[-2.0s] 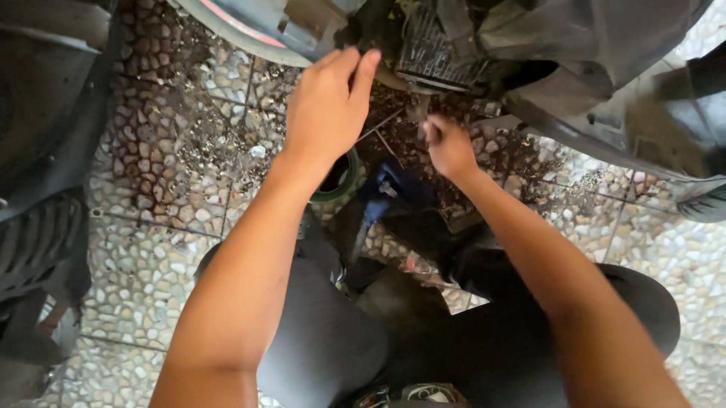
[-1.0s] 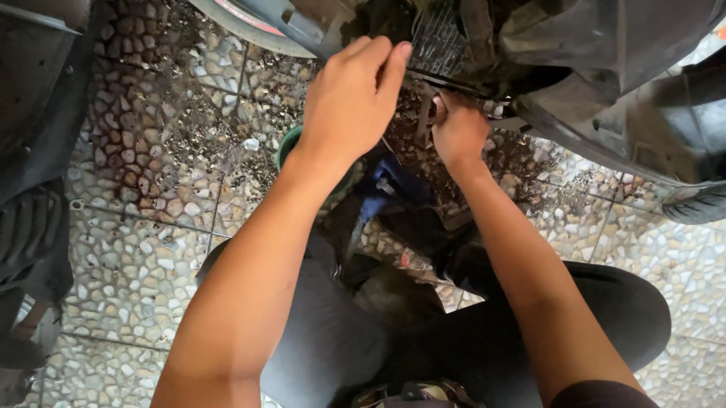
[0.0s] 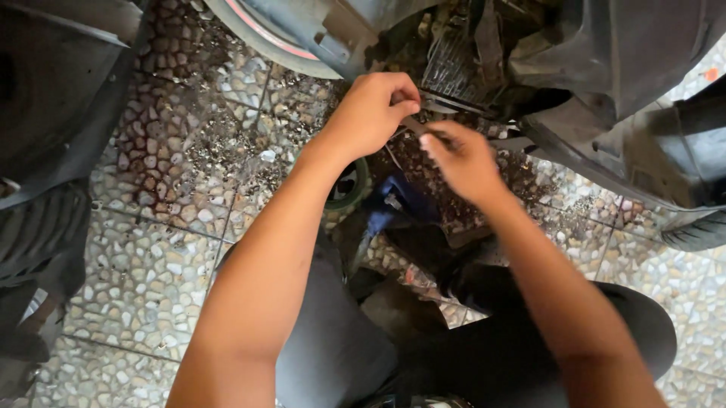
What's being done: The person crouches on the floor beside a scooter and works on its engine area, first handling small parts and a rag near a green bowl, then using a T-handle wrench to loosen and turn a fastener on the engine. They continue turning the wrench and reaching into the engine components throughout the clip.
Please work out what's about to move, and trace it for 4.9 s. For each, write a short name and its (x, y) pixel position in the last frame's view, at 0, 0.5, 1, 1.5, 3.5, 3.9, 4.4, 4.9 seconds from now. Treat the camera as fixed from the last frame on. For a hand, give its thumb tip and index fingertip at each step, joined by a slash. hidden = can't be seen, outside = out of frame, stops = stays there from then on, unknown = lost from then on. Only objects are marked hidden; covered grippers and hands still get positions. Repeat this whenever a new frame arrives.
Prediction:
open-end spanner: (422, 129) (449, 100) hidden hidden (447, 18) (443, 19) (455, 15) (452, 21)
left hand: (419, 104)/(416, 98) (420, 101)/(427, 101) (379, 44)/(370, 51) (409, 21)/(394, 30) outside (429, 3)/outside outside (439, 15)/outside
right hand: (425, 142)/(422, 131) (516, 109)/(520, 98) (443, 49)/(469, 13) (493, 166)/(496, 165) (462, 125)/(461, 121) (464, 127)/(461, 122) (462, 126)/(461, 121) (443, 119)/(458, 128)

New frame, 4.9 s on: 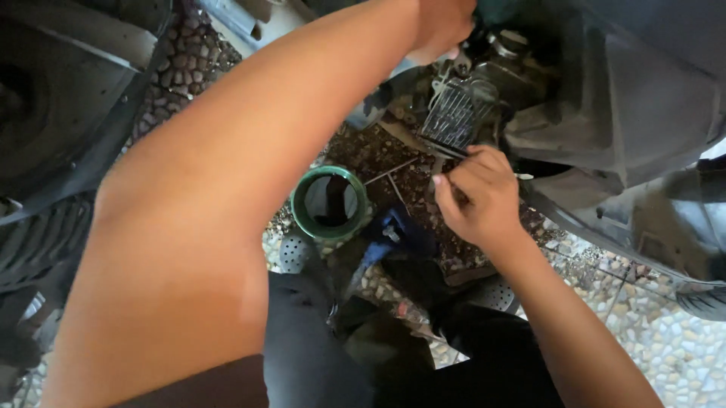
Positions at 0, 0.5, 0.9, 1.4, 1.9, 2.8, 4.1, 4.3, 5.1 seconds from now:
open-end spanner: (463, 57) (462, 57) (461, 57) (460, 57) (450, 57) (459, 59) hidden hidden (388, 106)
left hand: (450, 49)/(451, 29) (426, 69)/(391, 65) (434, 58)/(442, 48) (443, 42)/(440, 35) (441, 62)/(430, 51) (444, 54)/(429, 44) (437, 54)/(429, 47) (418, 62)/(422, 55) (386, 111)/(395, 136)
right hand: (438, 174)/(453, 187) (442, 171)/(457, 181) (441, 168)/(458, 182) (440, 169)/(455, 180) (445, 169)/(462, 185) (439, 160)/(453, 177) (435, 161)/(451, 177) (437, 172)/(453, 188) (654, 149)/(558, 101)

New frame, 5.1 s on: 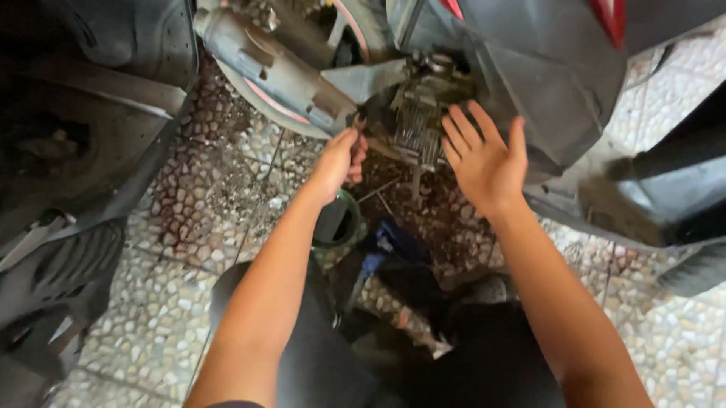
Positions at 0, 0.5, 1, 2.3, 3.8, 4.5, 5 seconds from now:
open-end spanner: (357, 127) (364, 123) (373, 144) hidden hidden hidden hidden
small brush with metal ferrule: (385, 243) (385, 243) (385, 243) (398, 242) (389, 239) (401, 139) (406, 125)
left hand: (356, 130)/(365, 148) (357, 111)/(369, 125) (375, 156)/(380, 158) (346, 145)/(344, 142) (352, 127)/(348, 127) (287, 120)/(291, 118) (280, 112)/(284, 115)
right hand: (520, 121)/(466, 107) (541, 130)/(480, 115) (429, 180)/(420, 194) (405, 243)/(408, 236) (389, 235)/(385, 238) (403, 163)/(409, 156) (397, 129)/(406, 126)

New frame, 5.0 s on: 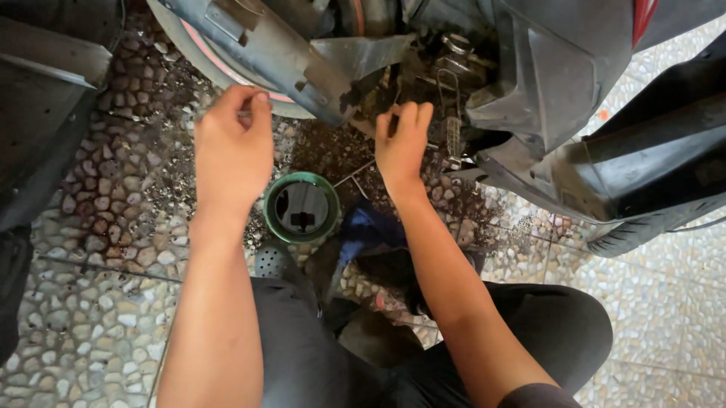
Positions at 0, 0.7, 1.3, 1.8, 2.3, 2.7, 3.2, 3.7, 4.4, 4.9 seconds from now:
small brush with metal ferrule: (396, 111) (405, 109) (407, 109) (400, 80) (381, 104) (394, 96) (402, 94) (384, 95) (408, 82) (406, 85)
left hand: (260, 97)/(262, 100) (269, 98)/(269, 97) (267, 97)/(269, 99) (270, 100)/(269, 103) (275, 101)/(275, 102) (277, 104)/(276, 105) (277, 102)/(276, 102) (283, 105)/(280, 105) stops
right hand: (385, 116)/(399, 113) (392, 109)/(407, 111) (401, 105)/(413, 104) (403, 92)/(400, 90) (382, 126)/(379, 126) (396, 118)/(395, 120) (404, 120)/(400, 116) (394, 119)/(393, 116) (401, 123)/(397, 120) (403, 120)/(400, 118)

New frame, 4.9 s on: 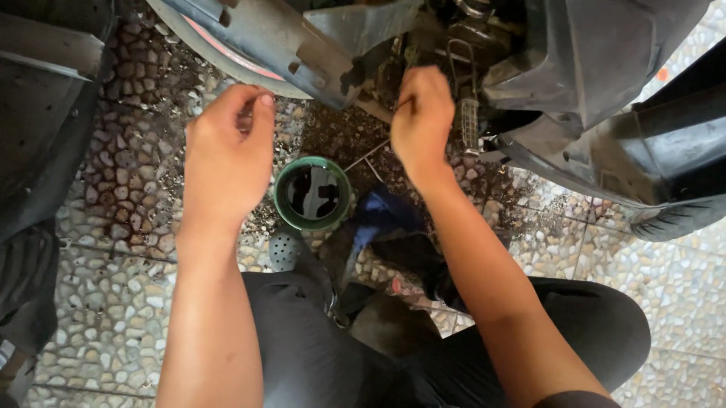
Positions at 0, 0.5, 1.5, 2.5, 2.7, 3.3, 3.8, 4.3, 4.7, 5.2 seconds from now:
T-handle socket wrench: (368, 161) (368, 161) (362, 162) (387, 191) (386, 178) (413, 180) (411, 168) (415, 155) (417, 152) (437, 149)
small brush with metal ferrule: (415, 62) (393, 170) (367, 211) stops
left hand: (268, 98)/(269, 97) (272, 101)/(273, 102) (297, 112)/(293, 110) (304, 120)/(294, 126) (353, 118)/(369, 148) (422, 87)/(426, 112) (415, 71)/(421, 100) (421, 78)/(432, 89) (422, 70)/(437, 80) (414, 82)/(433, 109)
right hand: (414, 103)/(409, 101) (392, 176)/(391, 177) (369, 180)/(378, 174) (373, 179)/(378, 174) (371, 217)/(385, 213) (392, 276)/(377, 257) (374, 278)/(386, 277) (383, 243)/(389, 248) (384, 238)/(387, 247) (445, 244)/(415, 252)

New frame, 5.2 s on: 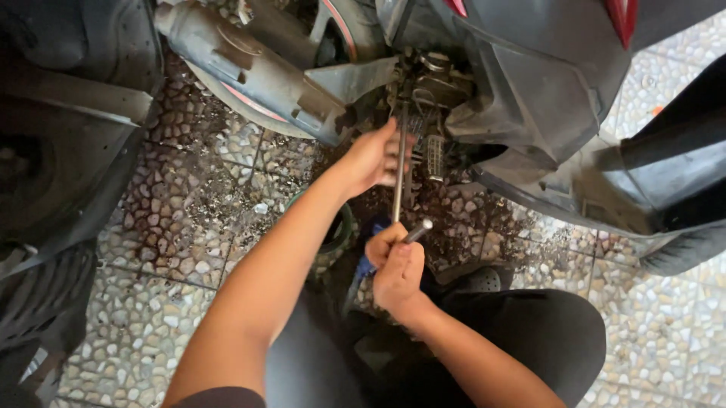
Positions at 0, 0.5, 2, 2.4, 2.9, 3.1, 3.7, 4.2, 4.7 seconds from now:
T-handle socket wrench: (400, 170) (390, 165) (389, 165) (394, 166) (391, 156) (391, 153) (393, 173) (375, 169) (397, 164)
left hand: (394, 123)/(413, 143) (374, 209)/(389, 236) (382, 237)/(367, 272) (389, 231)/(364, 267) (385, 237)/(371, 272) (385, 234)/(374, 269) (395, 252)/(408, 260) (369, 244)/(382, 232) (387, 160)/(401, 174)
right hand: (404, 246)/(384, 255) (386, 231)/(398, 204) (441, 225)/(426, 261) (437, 213)/(443, 253) (426, 222)/(440, 252) (426, 221)/(439, 251) (352, 237)/(370, 255) (288, 232)/(306, 234) (328, 227)/(326, 210)

